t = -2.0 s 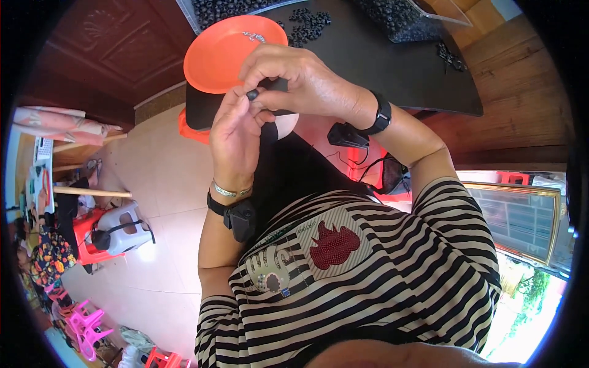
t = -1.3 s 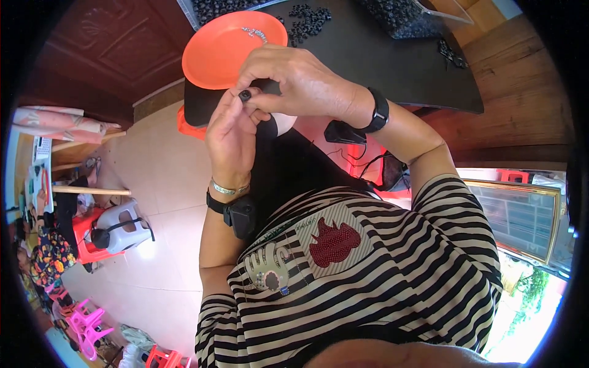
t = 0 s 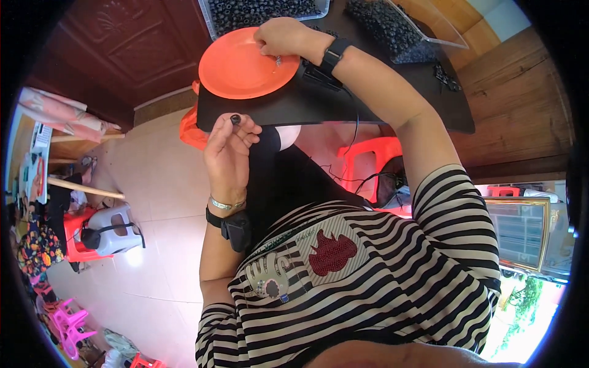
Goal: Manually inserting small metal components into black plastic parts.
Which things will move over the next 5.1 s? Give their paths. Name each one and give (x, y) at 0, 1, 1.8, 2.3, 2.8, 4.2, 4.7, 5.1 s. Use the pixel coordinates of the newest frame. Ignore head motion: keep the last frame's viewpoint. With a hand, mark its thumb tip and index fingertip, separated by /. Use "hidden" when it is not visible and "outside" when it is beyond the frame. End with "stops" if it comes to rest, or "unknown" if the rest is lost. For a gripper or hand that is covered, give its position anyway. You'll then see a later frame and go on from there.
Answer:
black plastic socket part: (236, 120) (240, 113) (247, 113) (248, 115) (243, 116) (255, 103) (251, 107) (249, 109)
small black plastic cap: hidden hidden hidden hidden hidden (266, 74) (262, 86) (253, 90)
tiny silver metal component: hidden (253, 53) (243, 108) hidden hidden hidden hidden hidden
left hand: (225, 123)/(239, 121) (229, 115)/(243, 114) (235, 114)/(252, 111) (237, 117)/(252, 110) (233, 117)/(247, 116) (243, 105)/(260, 103) (238, 110)/(257, 108) (237, 111)/(256, 106)
right hand: (265, 51)/(265, 45) (257, 54)/(257, 52) (253, 112)/(252, 106) (257, 119)/(256, 109) (299, 25)/(300, 20) (270, 70)/(262, 70) (266, 86)/(256, 86) (259, 91)/(251, 87)

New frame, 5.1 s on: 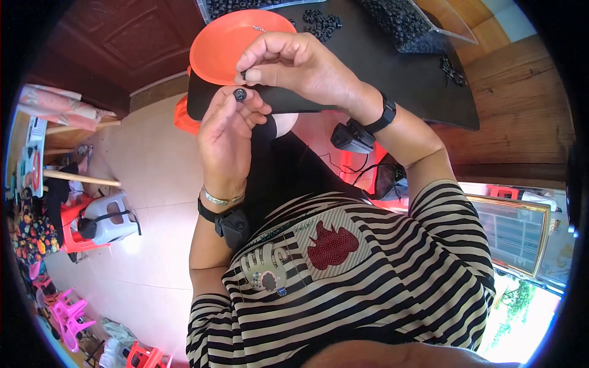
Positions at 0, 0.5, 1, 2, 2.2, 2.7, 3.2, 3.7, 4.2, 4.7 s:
small black plastic cap: (244, 75) (238, 92) (243, 96) (240, 96) (242, 101) hidden hidden hidden hidden hidden
left hand: (227, 97)/(247, 92) (226, 96)/(246, 85) (231, 98)/(247, 93) (226, 99)/(245, 92) (230, 103)/(246, 88) (239, 101)/(260, 89) (208, 109)/(224, 105) (212, 111)/(229, 109) (204, 94)/(225, 90) (202, 94)/(222, 91)
right hand: (250, 76)/(242, 72) (249, 97)/(241, 87) (252, 87)/(239, 84) (248, 104)/(241, 85) (249, 104)/(249, 92) (301, 57)/(308, 45) outside (285, 23)/(282, 18) (295, 31)/(287, 23) (298, 36)/(302, 30)

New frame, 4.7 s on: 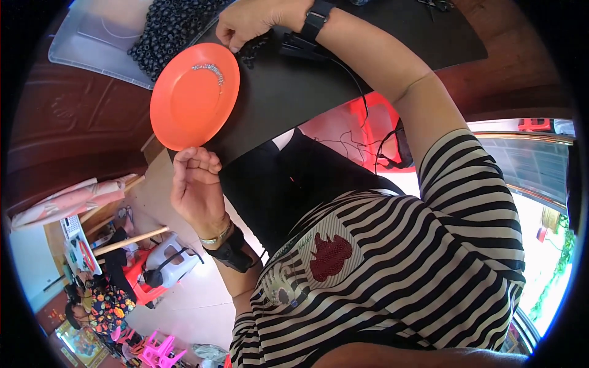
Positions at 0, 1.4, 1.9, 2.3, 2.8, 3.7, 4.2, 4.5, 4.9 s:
black plastic socket part: hidden (183, 46) (183, 44) (186, 46) (148, 60) (149, 62) (160, 58) (177, 52) (194, 46)
tiny silver metal component: hidden hidden hidden hidden hidden hidden hidden (194, 28) (188, 43)
left hand: (176, 165)/(191, 152) (169, 50)/(182, 41) (169, 51)/(182, 39) (174, 51)/(188, 41) (141, 66)/(156, 56) (141, 69)/(156, 59) (151, 63)/(167, 54) (167, 57)/(182, 50) (182, 51)/(200, 39)
right hand: (240, 46)/(241, 37) (192, 50)/(184, 38) (190, 51)/(179, 42) (193, 48)/(180, 40) (199, 43)/(193, 39) (223, 36)/(226, 31) (226, 51)/(227, 48) (200, 29)/(198, 26) (188, 43)/(191, 41)

